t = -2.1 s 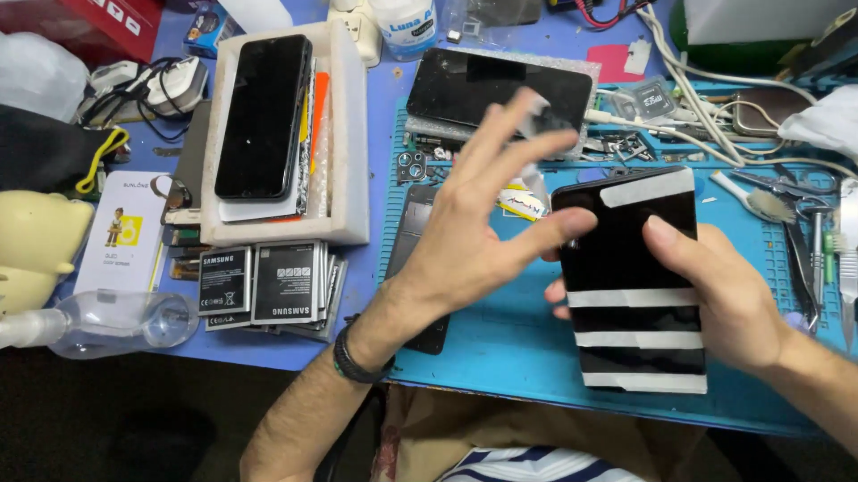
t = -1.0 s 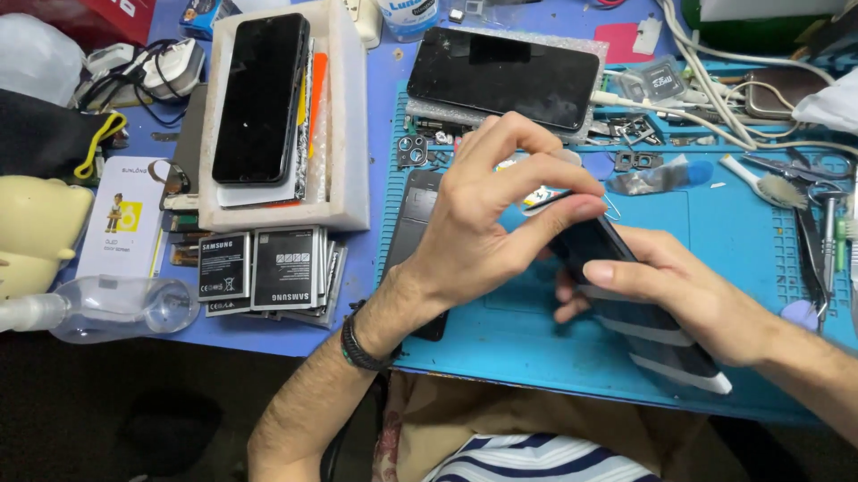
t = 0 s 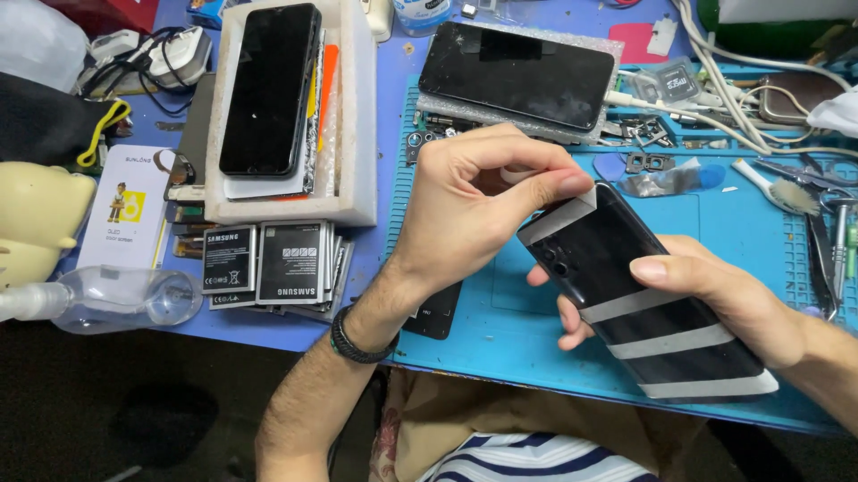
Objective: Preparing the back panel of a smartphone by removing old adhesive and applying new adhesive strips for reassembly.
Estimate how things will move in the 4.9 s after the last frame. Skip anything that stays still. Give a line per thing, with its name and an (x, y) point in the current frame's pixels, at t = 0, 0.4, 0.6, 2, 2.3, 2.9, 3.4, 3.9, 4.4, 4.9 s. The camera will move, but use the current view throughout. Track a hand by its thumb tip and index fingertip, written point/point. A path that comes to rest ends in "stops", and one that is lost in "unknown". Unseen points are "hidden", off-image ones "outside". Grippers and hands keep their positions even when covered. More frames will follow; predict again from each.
black smartphone with white tape bands: (641, 295) (698, 262) (730, 239) (686, 272) (699, 274) (666, 264) (661, 268) (644, 261) (637, 238) (640, 250)
white adhesive tape strip: (560, 214) (545, 154) (533, 125) (558, 170) (540, 182) (527, 179) (515, 178) (515, 175) (517, 171) (536, 185)
left hand: (581, 177)/(577, 179) (518, 126)/(512, 129) (485, 96)/(479, 106) (570, 170)/(567, 183) (561, 169)/(561, 187) (594, 189)/(572, 191) (564, 168)/(546, 193) (566, 163)/(551, 187) (591, 172)/(565, 187) (608, 198)/(559, 194)
right hand: (634, 265)/(541, 272) (730, 217)/(637, 240) (782, 196)/(672, 208) (711, 206)/(581, 220) (729, 219)/(595, 191) (696, 208)/(658, 265) (688, 197)/(627, 216) (664, 197)/(613, 167) (675, 198)/(656, 154) (673, 208)/(657, 164)

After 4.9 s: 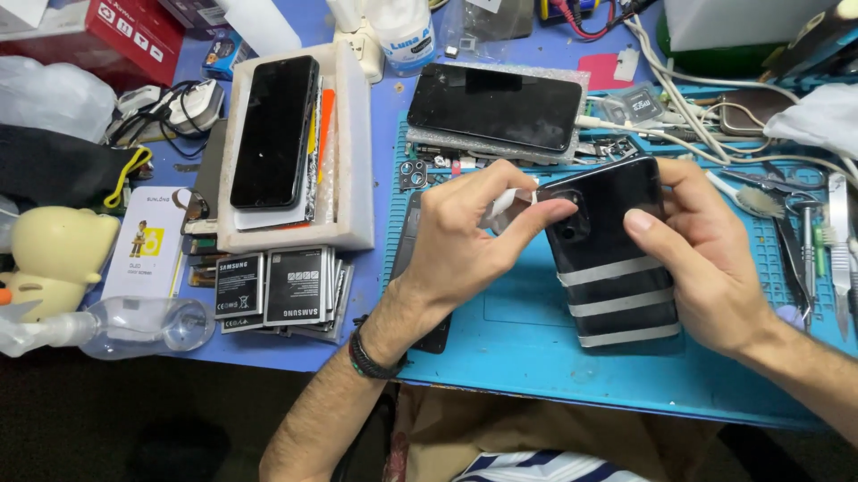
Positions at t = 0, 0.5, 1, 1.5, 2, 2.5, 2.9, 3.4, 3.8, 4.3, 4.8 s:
black smartphone with white tape bands: (613, 257) (616, 264) (614, 282) (612, 276) (609, 294) (623, 298) (643, 282) (630, 291) (670, 280) (655, 289) (581, 306)
white adhesive tape strip: (507, 202) (494, 208) (511, 212) (513, 213) (531, 239) (557, 213) (519, 194) (507, 228) (475, 146) (408, 216) (521, 186)
left hand: (570, 210)/(529, 209) (541, 197)/(532, 218) (533, 220)/(575, 200) (567, 217)/(547, 225) (572, 245)/(525, 261) (543, 204)/(541, 220) (549, 216)/(534, 163) (563, 210)/(536, 233) (454, 141)/(478, 141) (444, 201)/(445, 234) (508, 166)/(533, 158)
right hand: (637, 217)/(622, 178) (640, 211)/(613, 182) (622, 219)/(580, 185) (619, 212)/(582, 178) (562, 334)/(570, 174) (590, 267)/(544, 255) (592, 247)/(559, 203) (575, 271)/(543, 212) (669, 238)/(558, 213) (636, 199)/(543, 247) (533, 270)/(516, 224)

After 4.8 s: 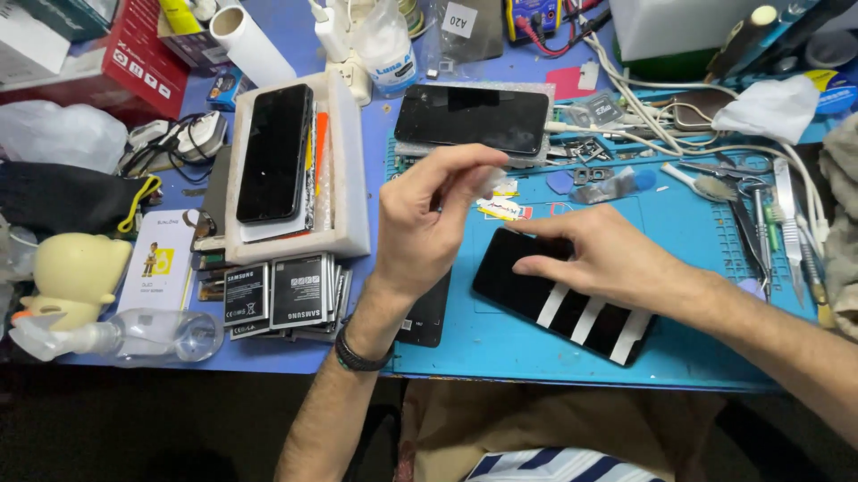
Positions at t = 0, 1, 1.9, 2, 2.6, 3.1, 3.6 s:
black smartphone with white tape bands: (566, 295) (556, 317) stops
white adhesive tape strip: (495, 181) (592, 298) hidden hidden hidden hidden hidden
left hand: (482, 165)/(503, 156) (655, 443)/(561, 281) (517, 366)/(563, 259) (500, 341)/(532, 249) (505, 404)/(524, 212) (480, 310)/(444, 200) (728, 273)/(632, 155)
right hand: (519, 264)/(501, 223) (619, 246)/(613, 165) (574, 279)/(554, 186) (599, 262)/(575, 178) (560, 362)/(522, 201) (557, 386)/(499, 284) (598, 364)/(525, 260)

